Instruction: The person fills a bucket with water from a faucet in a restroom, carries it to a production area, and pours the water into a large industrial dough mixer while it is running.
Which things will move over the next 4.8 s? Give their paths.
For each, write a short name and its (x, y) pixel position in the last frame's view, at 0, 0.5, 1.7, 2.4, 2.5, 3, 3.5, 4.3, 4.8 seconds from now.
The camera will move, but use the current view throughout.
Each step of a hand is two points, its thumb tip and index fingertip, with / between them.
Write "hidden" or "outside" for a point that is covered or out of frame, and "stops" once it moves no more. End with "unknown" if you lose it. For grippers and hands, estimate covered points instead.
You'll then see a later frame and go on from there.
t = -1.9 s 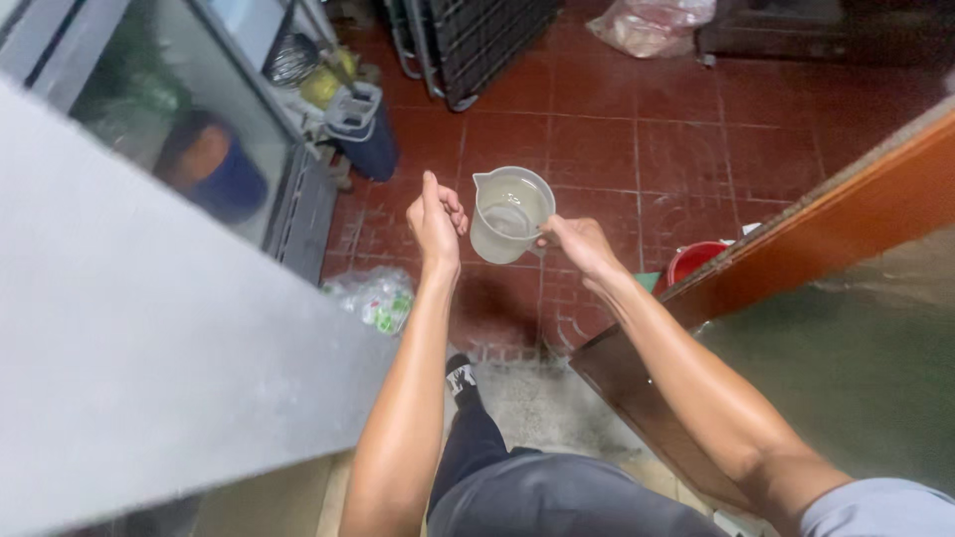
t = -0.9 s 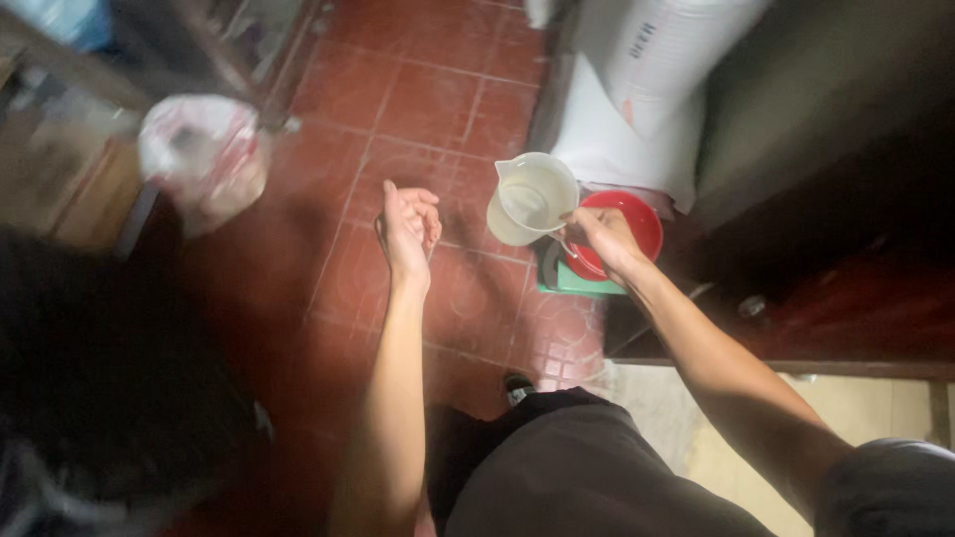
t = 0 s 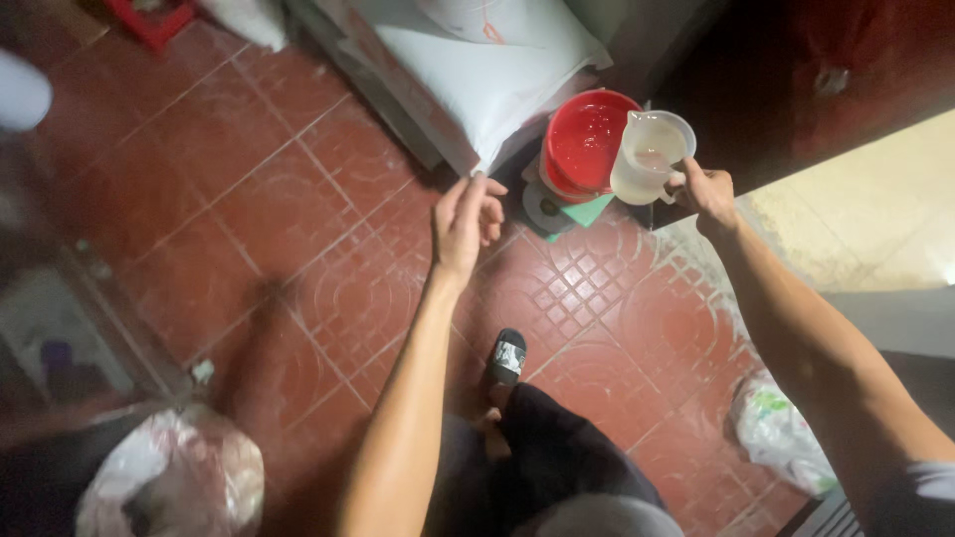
translucent plastic measuring jug: (651, 157) (636, 165) (641, 188) (599, 183) (579, 198) (509, 243) (508, 256) (514, 260) (515, 259)
left hand: (469, 172)/(495, 190) (487, 176)/(501, 184) (487, 236)/(490, 240) (502, 251)/(505, 264) (512, 247)/(514, 245) (494, 250)/(492, 228) (492, 254)/(501, 249) (500, 257)/(506, 253) (500, 256)/(508, 251)
right hand: (681, 159)/(671, 181) (660, 160)/(654, 178) (681, 170)/(683, 177) (623, 209)/(617, 213) (603, 223)/(595, 225) (524, 265)/(522, 275) (575, 254)/(580, 224) (565, 243)/(557, 227) (558, 231)/(569, 212)

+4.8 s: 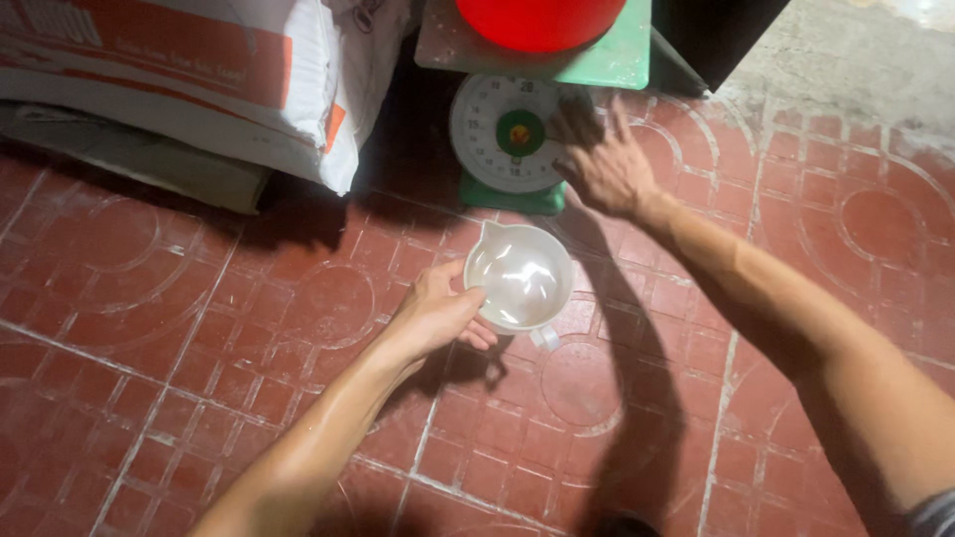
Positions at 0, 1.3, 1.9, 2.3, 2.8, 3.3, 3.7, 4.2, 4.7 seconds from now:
translucent plastic measuring jug: (518, 279) (630, 197) outside outside hidden hidden hidden hidden outside
left hand: (480, 292)/(490, 271) (599, 187)/(611, 195) (489, 80)/(506, 98) (484, 106)/(504, 119) (474, 104)/(490, 117) (515, 173)/(531, 182) (523, 168)/(551, 187) (643, 215)/(690, 259) unknown
right hand: (560, 185)/(559, 135) (718, 220)/(686, 238) outside (807, 319)/(810, 339) outside outside outside outside outside

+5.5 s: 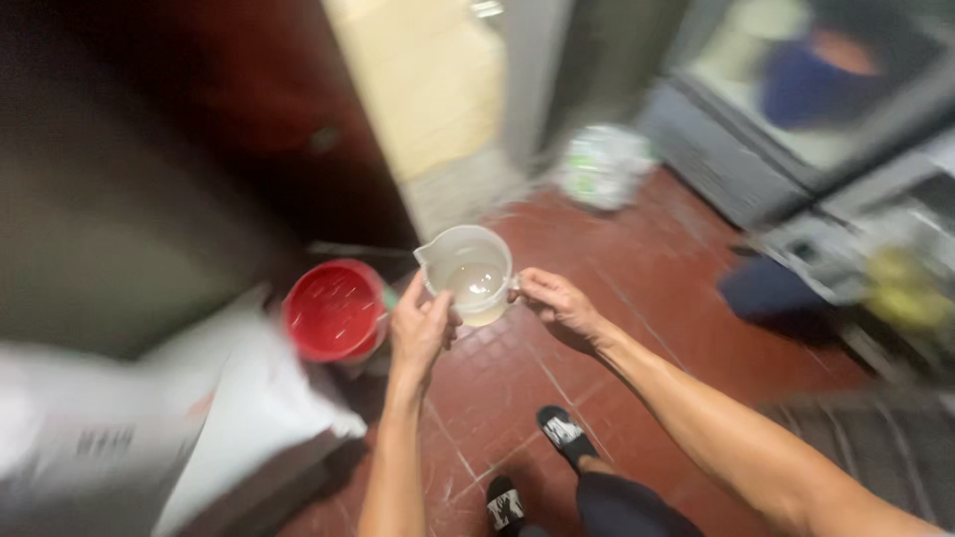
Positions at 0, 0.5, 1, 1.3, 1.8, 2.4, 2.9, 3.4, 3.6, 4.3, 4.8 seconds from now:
translucent plastic measuring jug: (469, 274) (915, 445) outside outside outside hidden hidden hidden hidden hidden hidden
red bucket with white handle: (337, 312) (337, 312) (337, 312) (337, 312) (337, 312) (337, 312) (337, 312) (337, 312) (337, 312) (368, 322) (373, 327)
left hand: (450, 287)/(437, 256) (897, 443)/(893, 388) outside outside outside outside (549, 286)/(531, 258) (366, 348)/(371, 340) (360, 362)/(366, 357) (341, 341)/(350, 340) (382, 298)/(376, 302)
right hand: (526, 282)/(517, 290) (945, 486)/(894, 496) outside outside outside outside (642, 388)/(575, 360) (413, 316)/(410, 324) (405, 321)/(407, 330) (404, 321)/(418, 316) (433, 231)/(429, 230)

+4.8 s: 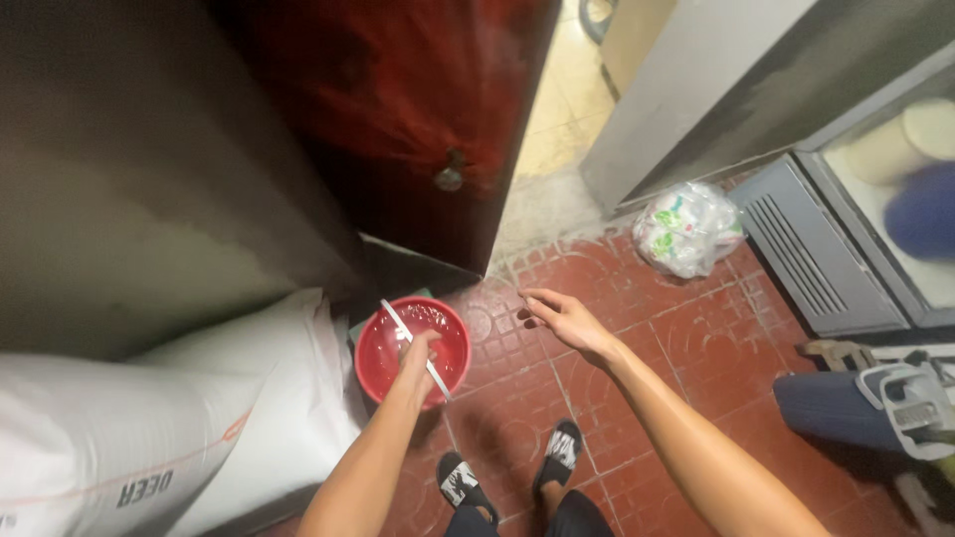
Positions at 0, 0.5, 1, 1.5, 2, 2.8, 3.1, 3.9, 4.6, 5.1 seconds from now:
red bucket with white handle: (412, 354) (536, 310) (653, 89) outside outside outside outside outside outside outside
left hand: (436, 335)/(427, 337) (531, 265)/(532, 278) outside/(676, 16) outside outside outside outside outside outside outside
right hand: (532, 301)/(521, 291) (638, 198)/(615, 195) outside outside outside outside outside outside outside outside

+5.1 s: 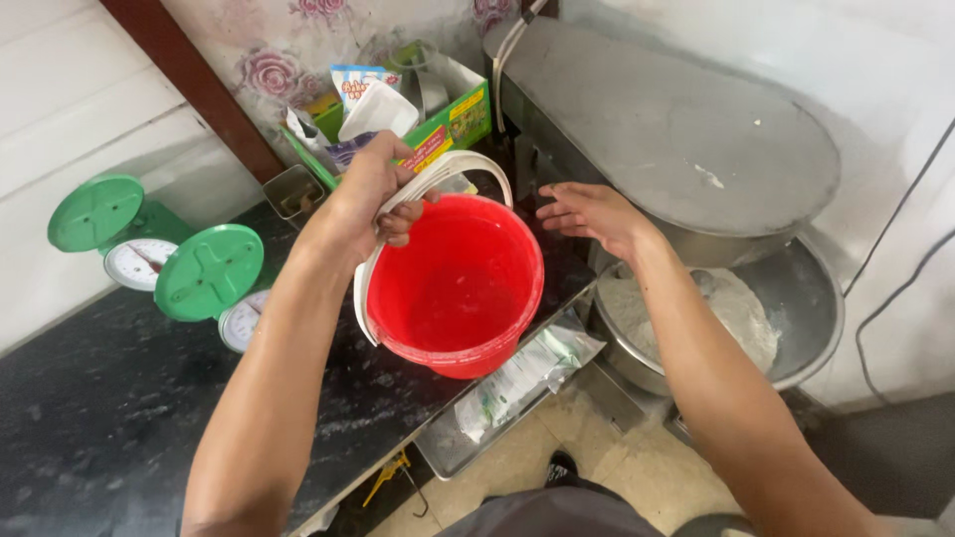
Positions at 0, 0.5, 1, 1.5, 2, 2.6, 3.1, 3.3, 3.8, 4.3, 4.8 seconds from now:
red bucket with white handle: (452, 286) (440, 277) (473, 230) (473, 230) (473, 230) (473, 230) (473, 230) (473, 230) (451, 268) (432, 273) (429, 298)
left hand: (405, 149)/(428, 198) (454, 177)/(439, 175) (563, 8)/outside outside (565, 22)/(563, 14) (551, 8)/(551, 3) (500, 114)/(498, 111) (446, 165)/(445, 179) (385, 226)/(402, 254) (385, 160)/(384, 175) (461, 182)/(428, 194)
right hand: (560, 187)/(545, 191) (550, 68)/(540, 77) outside outside outside outside (524, 14)/(535, 3) (537, 138)/(539, 143) (530, 283)/(527, 282) (524, 306)/(532, 302) (529, 344)/(525, 339)

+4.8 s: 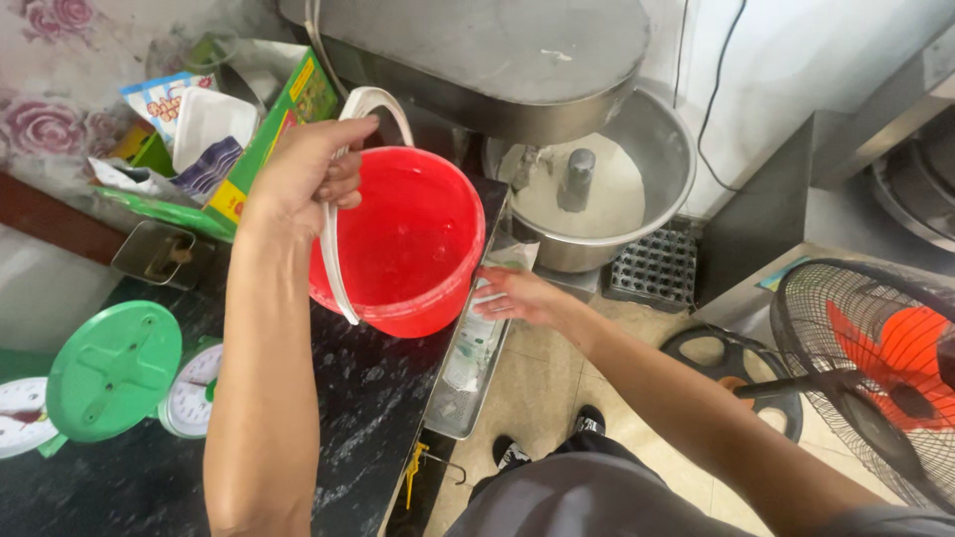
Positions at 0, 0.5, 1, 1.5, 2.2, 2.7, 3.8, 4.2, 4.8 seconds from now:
red bucket with white handle: (400, 242) (475, 223) (519, 221) (624, 220) (678, 223) (671, 215) (666, 196) (670, 198) (675, 195)
left hand: (367, 120)/(339, 147) (453, 100)/(433, 129) (548, 98)/(517, 124) (699, 107)/(672, 125) (755, 177)/(735, 187) (735, 162)/(725, 173) (724, 146)/(705, 156) (719, 155)/(699, 171) (705, 155)/(690, 176)
right hand: (485, 271)/(477, 271) (539, 270)/(513, 278) (579, 266)/(548, 279) (654, 276)/(625, 276) (742, 279)/(705, 300) (738, 263)/(711, 287) (734, 233)/(716, 251) (743, 228)/(730, 242) (761, 209)/(761, 221)

